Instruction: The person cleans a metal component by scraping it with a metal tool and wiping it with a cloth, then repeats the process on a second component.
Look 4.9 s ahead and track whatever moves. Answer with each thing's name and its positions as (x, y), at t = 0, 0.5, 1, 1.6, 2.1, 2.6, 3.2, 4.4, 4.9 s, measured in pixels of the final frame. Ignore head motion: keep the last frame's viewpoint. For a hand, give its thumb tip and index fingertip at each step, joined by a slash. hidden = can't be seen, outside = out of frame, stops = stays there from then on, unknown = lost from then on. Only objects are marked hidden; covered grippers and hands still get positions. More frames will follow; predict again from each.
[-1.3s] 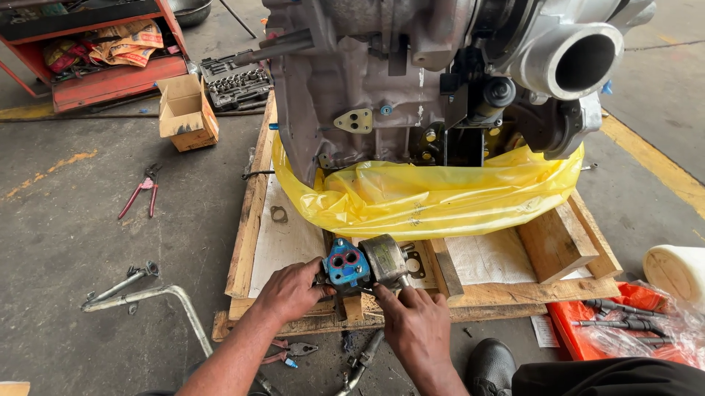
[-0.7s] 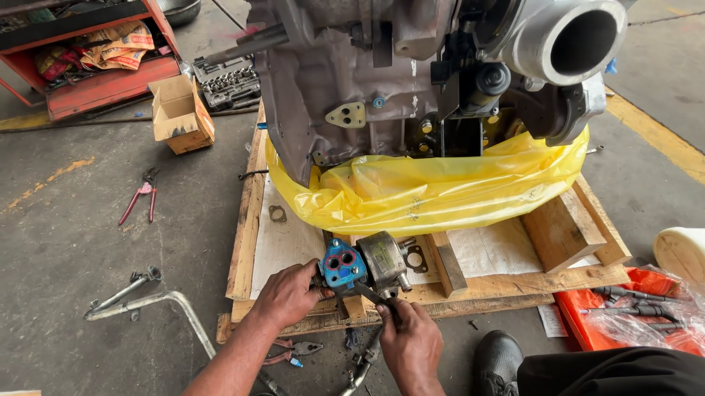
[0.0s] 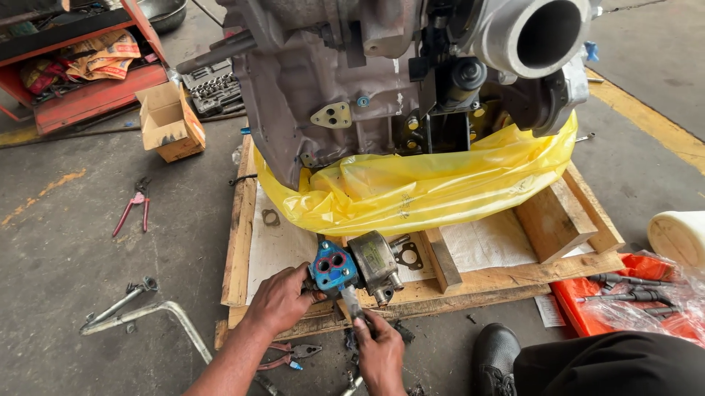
metal oil cooler with blue gasket face: (352, 266) (355, 267) (354, 265) (353, 266) (354, 265) (354, 268) (355, 272) (350, 285) (360, 271)
flat metal scraper blade: (354, 305) (354, 303) (357, 301) (383, 302) (380, 299) (366, 325) (353, 307) hidden hidden
dark dirty cloth: hidden hidden hidden hidden hidden hidden hidden (438, 361) (393, 289)
left hand: (325, 295)/(312, 279) (316, 295)/(311, 277) (323, 294)/(311, 273) (323, 295)/(310, 272) (325, 299)/(307, 266) (326, 299)/(311, 273) (325, 300)/(308, 277) (309, 305)/(306, 284) (322, 292)/(312, 265)
right hand: (359, 324)/(361, 315) (355, 310)/(349, 318) (360, 310)/(357, 311) (394, 320)/(396, 316) (390, 317)/(396, 306) (377, 347)/(380, 340) (357, 319)/(354, 329) (441, 340)/(450, 341) (385, 267)/(379, 244)

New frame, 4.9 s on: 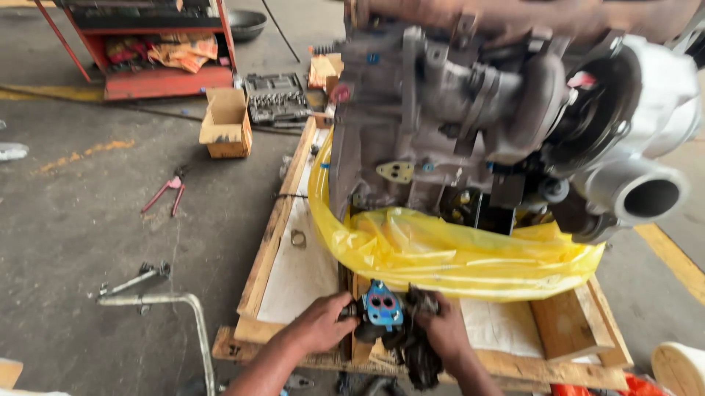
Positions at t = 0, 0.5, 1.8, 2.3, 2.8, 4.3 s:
metal oil cooler with blue gasket face: (391, 312) (391, 311) outside outside outside hidden
dark dirty cloth: (420, 339) (424, 322) (514, 378) (464, 359) hidden outside
left hand: (353, 322)/(346, 293) (354, 294)/(355, 306) outside/(302, 380) outside outside unknown
right hand: (417, 315)/(415, 292) (418, 313)/(421, 295) (532, 312)/(492, 289) (470, 377)/(447, 364) unknown

